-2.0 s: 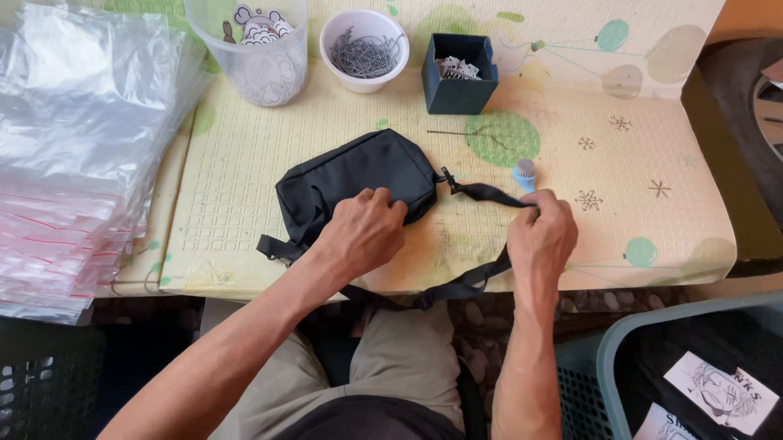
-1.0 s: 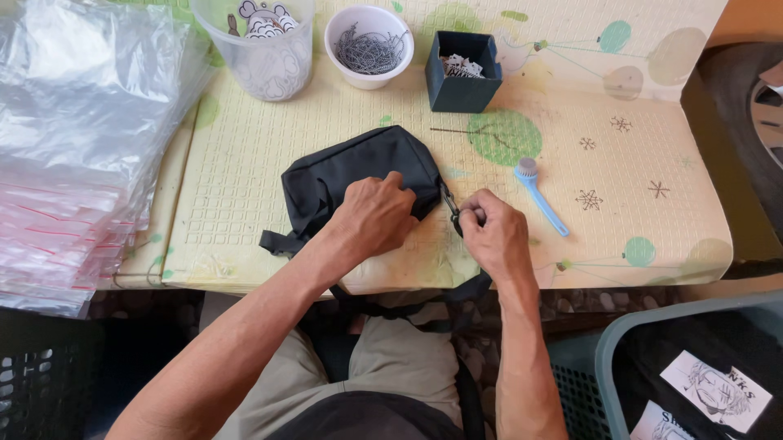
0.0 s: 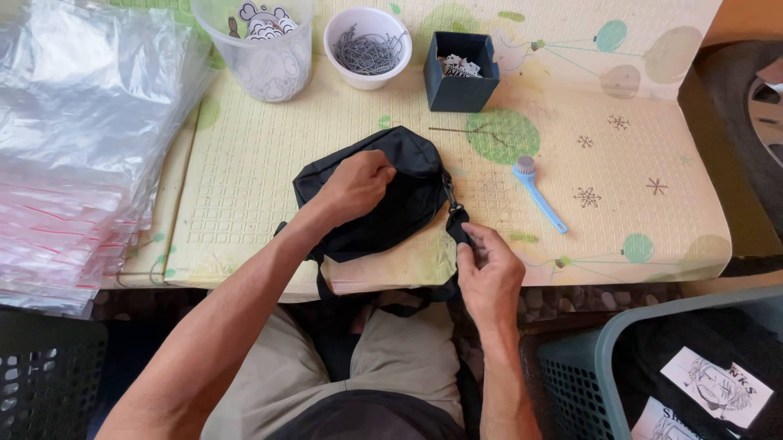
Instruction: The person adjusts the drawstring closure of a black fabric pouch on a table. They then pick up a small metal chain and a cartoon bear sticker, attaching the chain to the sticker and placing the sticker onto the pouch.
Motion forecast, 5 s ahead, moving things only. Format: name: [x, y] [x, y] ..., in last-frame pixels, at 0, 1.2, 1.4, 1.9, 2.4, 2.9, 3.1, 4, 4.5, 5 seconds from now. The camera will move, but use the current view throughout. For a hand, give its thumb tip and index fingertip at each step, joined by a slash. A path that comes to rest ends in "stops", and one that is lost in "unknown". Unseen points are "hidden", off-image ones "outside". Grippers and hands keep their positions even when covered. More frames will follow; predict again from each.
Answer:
black fabric pouch with strap: [369, 192] [376, 191] [376, 191] [376, 188] [375, 188] [377, 186] [376, 188] [377, 185] [386, 178] [384, 183]
left hand: [385, 164]/[390, 174] [400, 165]/[397, 175] [398, 167]/[396, 176] [391, 158]/[389, 172] [429, 181]/[420, 166] [419, 195]/[426, 175] [413, 186]/[416, 170] [441, 200]/[425, 200] [433, 206]/[429, 201] [426, 254]/[413, 226]
right hand: [466, 247]/[464, 226] [426, 212]/[432, 204] [440, 174]/[459, 166] [457, 165]/[464, 160] [468, 160]/[484, 155] [464, 178]/[454, 157] [463, 181]/[453, 158] [458, 175]/[451, 157] [471, 162]/[461, 145] [476, 158]/[471, 140]

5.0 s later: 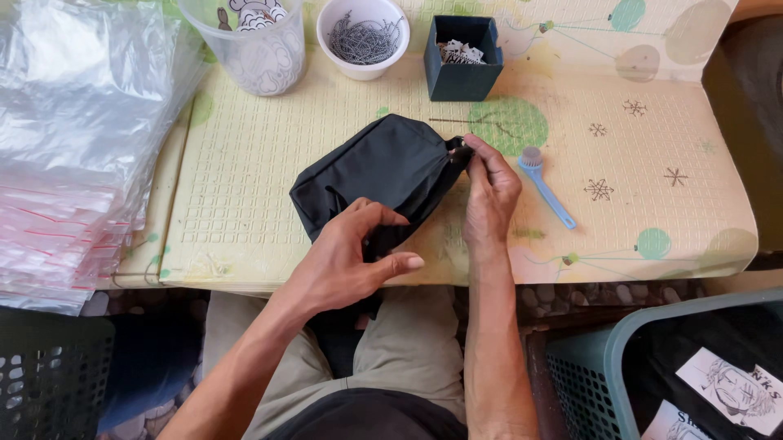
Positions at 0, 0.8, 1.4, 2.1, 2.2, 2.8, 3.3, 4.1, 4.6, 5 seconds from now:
left hand: [415, 259]/[403, 228] [372, 218]/[368, 214] [334, 341]/[334, 325] [288, 378]/[284, 369] [271, 382]/[287, 360] [454, 266]/[448, 222] [440, 167]/[456, 158] [384, 222]/[392, 215] [360, 213]/[369, 209] [360, 213]/[366, 207]
right hand: [474, 153]/[468, 133] [475, 147]/[475, 135] [480, 143]/[475, 132] [479, 134]/[485, 123] [479, 135]/[480, 123] [488, 254]/[496, 231] [407, 255]/[376, 244] [413, 245]/[405, 245] [433, 194]/[432, 204] [413, 209]/[409, 194]

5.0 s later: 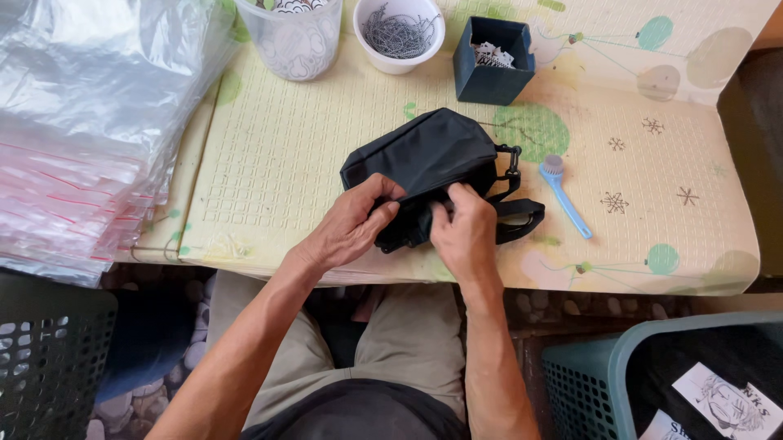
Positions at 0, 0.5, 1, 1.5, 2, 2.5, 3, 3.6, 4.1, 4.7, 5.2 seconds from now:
left hand: [393, 204]/[398, 199] [385, 196]/[395, 191] [402, 222]/[407, 197] [402, 229]/[411, 199] [403, 227]/[416, 206] [405, 227]/[418, 209] [406, 226]/[421, 218] [410, 223]/[412, 206] [459, 209]/[453, 186] [460, 192]/[451, 182] [452, 191]/[449, 179]
right hand: [441, 205]/[439, 190] [420, 244]/[411, 223] [410, 204]/[425, 206] [459, 235]/[481, 207] [466, 208]/[454, 205] [430, 223]/[419, 219] [424, 223]/[418, 201] [447, 216]/[434, 215] [480, 167]/[490, 166] [482, 162]/[482, 153] [475, 149]/[483, 159]

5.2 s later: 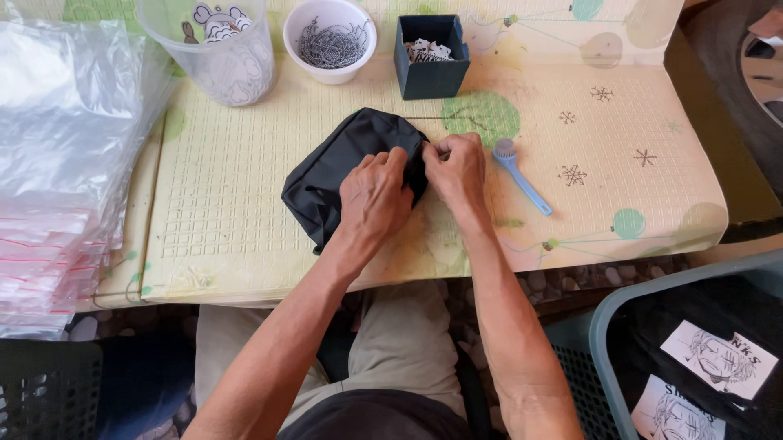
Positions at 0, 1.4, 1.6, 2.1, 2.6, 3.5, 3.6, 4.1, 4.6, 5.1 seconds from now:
left hand: [404, 190]/[396, 179] [394, 182]/[393, 168] [394, 170]/[392, 160] [419, 181]/[394, 162] [387, 166]/[392, 158] [403, 177]/[392, 171] [432, 179]/[395, 172] [446, 173]/[428, 142] [409, 179]/[413, 157] [445, 194]/[420, 164]
right hand: [423, 145]/[433, 153] [438, 144]/[436, 158] [441, 150]/[437, 157] [444, 146]/[443, 147] [442, 148]/[442, 148] [442, 155]/[441, 152] [444, 155]/[444, 151] [446, 152]/[442, 153] [462, 137]/[455, 147] [469, 141]/[471, 133]

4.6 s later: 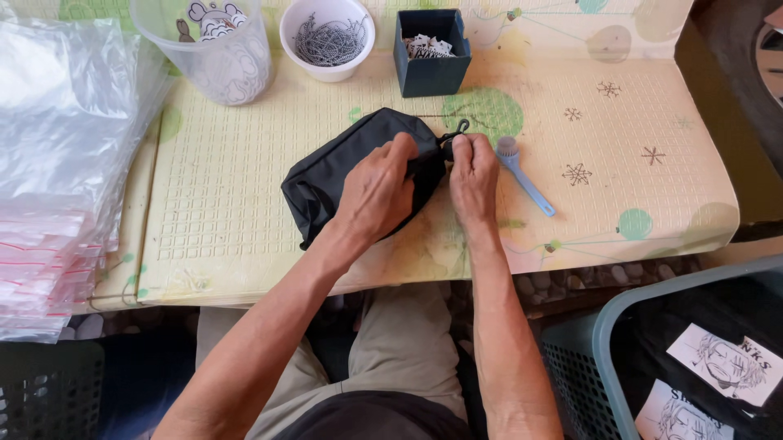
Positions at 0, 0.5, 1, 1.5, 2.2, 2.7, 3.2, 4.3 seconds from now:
left hand: [407, 181]/[410, 158] [443, 197]/[418, 165] [389, 207]/[394, 193] [400, 206]/[390, 199] [402, 207]/[390, 202] [398, 198]/[384, 195] [368, 176]/[368, 169] [374, 168]/[382, 162]
right hand: [462, 136]/[455, 147] [469, 142]/[471, 133] [483, 136]/[477, 128] [450, 149]/[477, 132] [446, 180]/[472, 149] [429, 184]/[445, 157] [394, 202]/[452, 153] [389, 189]/[425, 156]

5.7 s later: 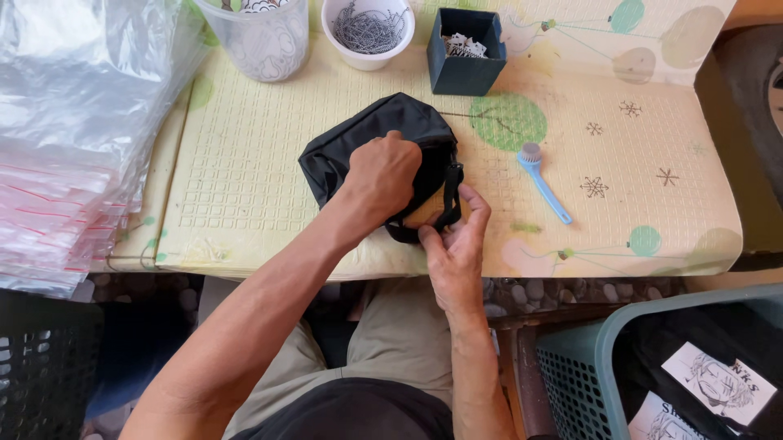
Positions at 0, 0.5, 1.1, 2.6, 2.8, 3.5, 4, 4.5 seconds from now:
black fabric pouch with strap: [378, 161] [374, 160] [372, 163] [369, 162] [367, 163] [356, 166] stops
left hand: [407, 183]/[396, 175] [406, 157]/[409, 145] [396, 186]/[400, 184] [415, 156]/[423, 130] [409, 140]/[411, 101] [412, 148]/[392, 143] [402, 123]/[400, 133] [400, 118]/[404, 125]
right hand: [422, 226]/[461, 185] [420, 218]/[458, 183] [398, 225]/[468, 177] [384, 196]/[409, 152] [392, 204]/[457, 161] [435, 184]/[460, 166] [418, 142]/[419, 131] [420, 130]/[416, 116]

